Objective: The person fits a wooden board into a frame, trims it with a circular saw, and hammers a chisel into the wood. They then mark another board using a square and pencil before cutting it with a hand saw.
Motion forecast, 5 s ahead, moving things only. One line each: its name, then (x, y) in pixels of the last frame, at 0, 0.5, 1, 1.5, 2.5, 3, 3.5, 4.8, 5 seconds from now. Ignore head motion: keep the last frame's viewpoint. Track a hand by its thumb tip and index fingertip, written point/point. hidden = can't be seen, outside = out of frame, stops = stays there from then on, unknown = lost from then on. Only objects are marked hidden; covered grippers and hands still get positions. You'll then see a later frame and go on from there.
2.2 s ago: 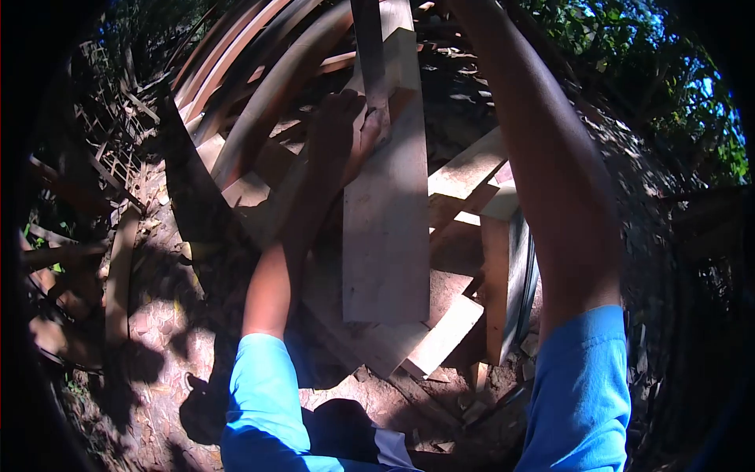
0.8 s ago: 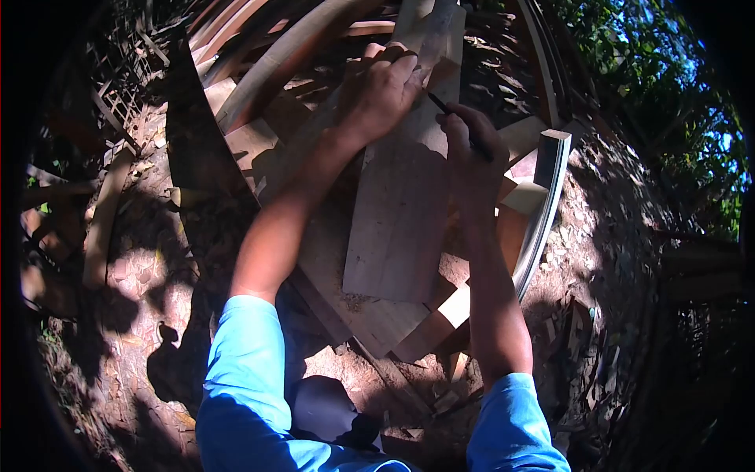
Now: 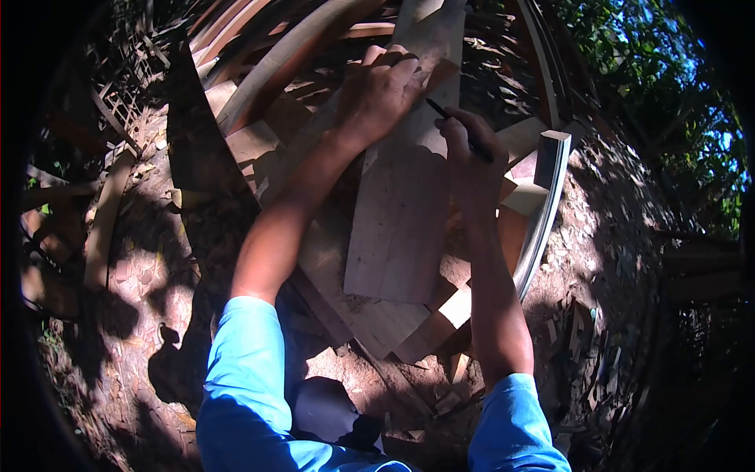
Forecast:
short wooden board with angled end: (372, 94) (372, 93) (373, 93) (374, 90) (385, 87) (356, 110) (309, 98) (550, 367) (567, 361)
black pencil: (459, 129) (456, 127) (534, 70) (470, 119) hidden hidden (692, 360) hidden hidden
metal try square: (434, 39) (434, 39) (431, 43) (434, 42) (479, 8) (542, 342) (483, 360) stops
hand saw with wooden handle: hidden hidden hidden hidden hidden hidden hidden (604, 370) (629, 359)
left hand: (423, 77)/(410, 70) (423, 76)/(410, 71) (420, 78)/(408, 70) (425, 77)/(412, 71) (422, 86)/(415, 66) (370, 156)/(320, 93) (318, 146)/(296, 106) (564, 402)/(553, 376) (587, 391)/(570, 371)
right hand: (452, 124)/(447, 114) (450, 124)/(444, 115) (527, 43)/(500, 41) (459, 102)/(448, 105) (462, 6)/(480, 29) (516, 354)/(527, 365) (700, 376)/(687, 367) (592, 395)/(596, 389) (624, 379)/(626, 379)

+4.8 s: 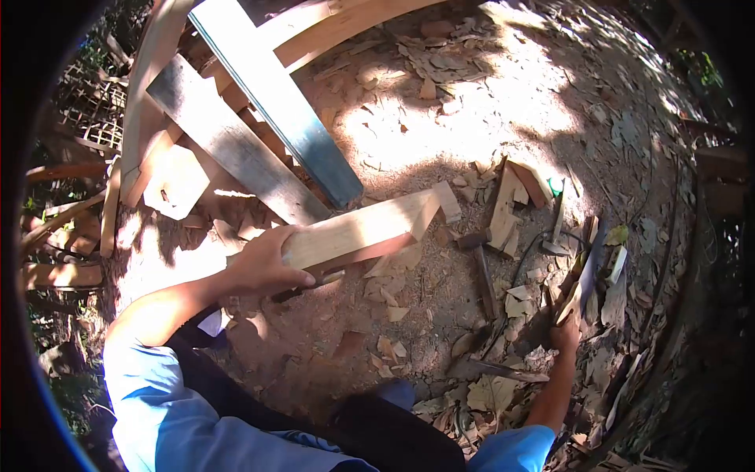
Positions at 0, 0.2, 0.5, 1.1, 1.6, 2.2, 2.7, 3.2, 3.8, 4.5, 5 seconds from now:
short wooden board with angled end: (354, 234) (350, 216) (313, 89) outside outside outside outside outside outside outside outside
hand saw with wooden handle: (583, 281) (611, 259) (697, 266) hidden hidden outside outside outside outside outside outside
left hand: (308, 283)/(300, 235) (298, 259)/(292, 221) (226, 78)/(255, 107) outside outside outside outside outside outside outside outside
right hand: (560, 321)/(570, 313) (600, 299)/(610, 300) (694, 359)/(707, 325) unknown

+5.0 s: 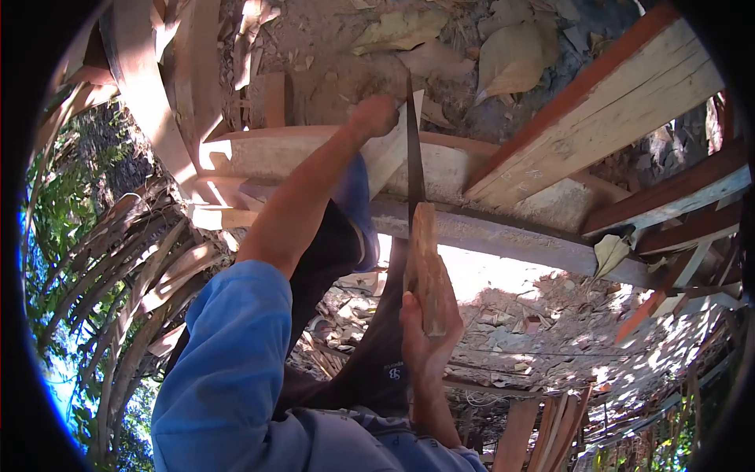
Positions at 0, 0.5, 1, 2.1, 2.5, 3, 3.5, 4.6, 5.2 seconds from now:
hand saw with wooden handle: (419, 201) (417, 179) (416, 179) (408, 142) (410, 122) (404, 190) (407, 219) (464, 179) (445, 136)
left hand: (390, 115)/(396, 106) (392, 114)/(394, 109) (394, 115)/(401, 108) (303, 192)/(306, 189) (419, 118)/(429, 102) (471, 308)/(434, 292) (462, 342)/(440, 330) (524, 162)/(498, 177) (421, 135)/(416, 127)
right hand: (406, 297)/(435, 264) (404, 267)/(432, 234) (403, 259)/(432, 225) (398, 216)/(418, 186) (396, 148)/(422, 127) (393, 275)/(413, 258) (401, 315)/(406, 305) (444, 167)/(451, 169) (443, 119)/(434, 146)

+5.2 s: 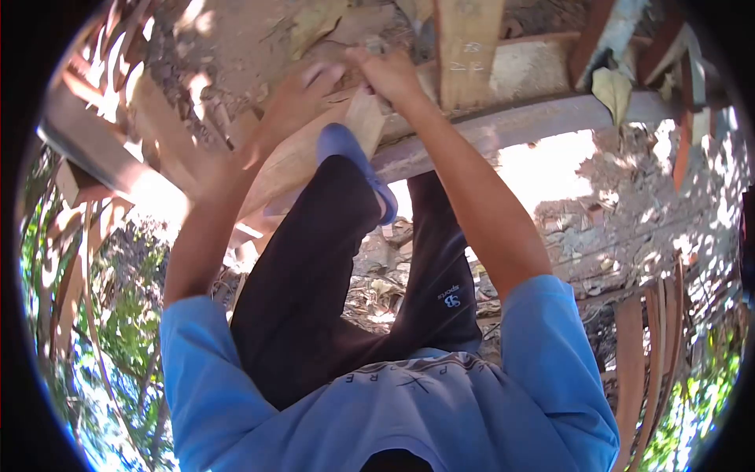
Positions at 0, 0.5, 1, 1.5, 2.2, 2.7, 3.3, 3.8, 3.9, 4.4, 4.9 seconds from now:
short wooden board with angled end: (360, 130) (372, 131) (378, 128) (383, 134) (367, 118) (374, 116) (375, 125) (377, 120) stops
hand saw with wooden handle: (373, 65) (366, 82) (352, 60) (366, 89) (298, 94) (297, 95) (312, 89) (321, 84) (355, 111) (368, 109) (356, 112)
left hand: (338, 73)/(340, 72) (340, 204)/(328, 179) (342, 204)/(324, 176) (332, 196)/(317, 173) (352, 207)/(355, 208) (346, 194)/(354, 210) stops
right hand: (358, 54)/(372, 79) (380, 119)/(388, 109) (362, 83)/(376, 99) (396, 134)/(396, 135) (329, 101)/(338, 114) (328, 117)/(341, 114) (344, 113)/(347, 98) (360, 105)/(364, 92) (389, 150)/(400, 139) (398, 139)/(413, 136) (381, 144)/(391, 119)

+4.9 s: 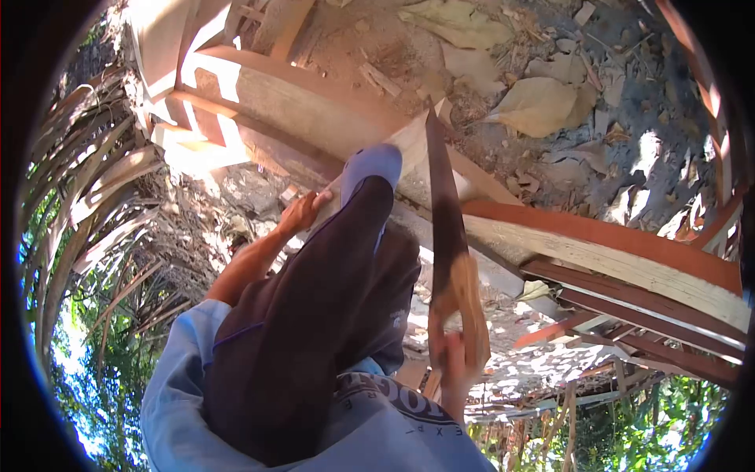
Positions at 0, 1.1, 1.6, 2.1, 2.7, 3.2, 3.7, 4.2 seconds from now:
hand saw with wooden handle: (451, 242) (454, 261) (446, 260) (438, 270) (432, 173) (435, 177) (442, 186) (444, 191)
left hand: (328, 197)/(318, 203) (326, 195)/(319, 201) (327, 195)/(321, 198) (389, 163)/(382, 164) (370, 171)/(369, 172) (337, 189)/(334, 190) (328, 193)/(316, 201) (328, 194)/(316, 204)
right hand: (454, 303)/(466, 283) (452, 297)/(458, 285) (441, 318)/(449, 301) (432, 285)/(439, 275) (422, 217)/(427, 215) (433, 236)/(438, 231) (447, 258)/(454, 250) (453, 268)/(452, 264)

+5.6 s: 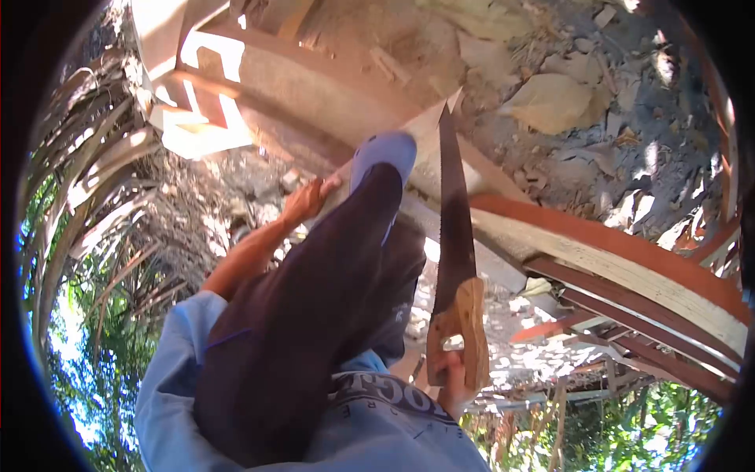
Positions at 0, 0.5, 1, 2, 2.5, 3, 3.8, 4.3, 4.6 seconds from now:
hand saw with wooden handle: (457, 254) (451, 258) (440, 256) (448, 259) (465, 238) (470, 225) (450, 94) stops
left hand: (335, 183)/(325, 189) (335, 183)/(328, 187) (332, 188)/(330, 189) (353, 181)/(345, 182) (336, 180)/(324, 190) (337, 182)/(322, 189) (336, 183)/(323, 190) (335, 182)/(322, 190) (367, 142)/(352, 132)
right hand: (466, 277)/(458, 278) (449, 251)/(451, 248) (435, 232)/(446, 235) (443, 311)/(452, 295) (470, 284)/(465, 286) (489, 277)/(479, 287) (461, 147)/(461, 143) (457, 138)/(449, 153) (486, 149)/(459, 148)

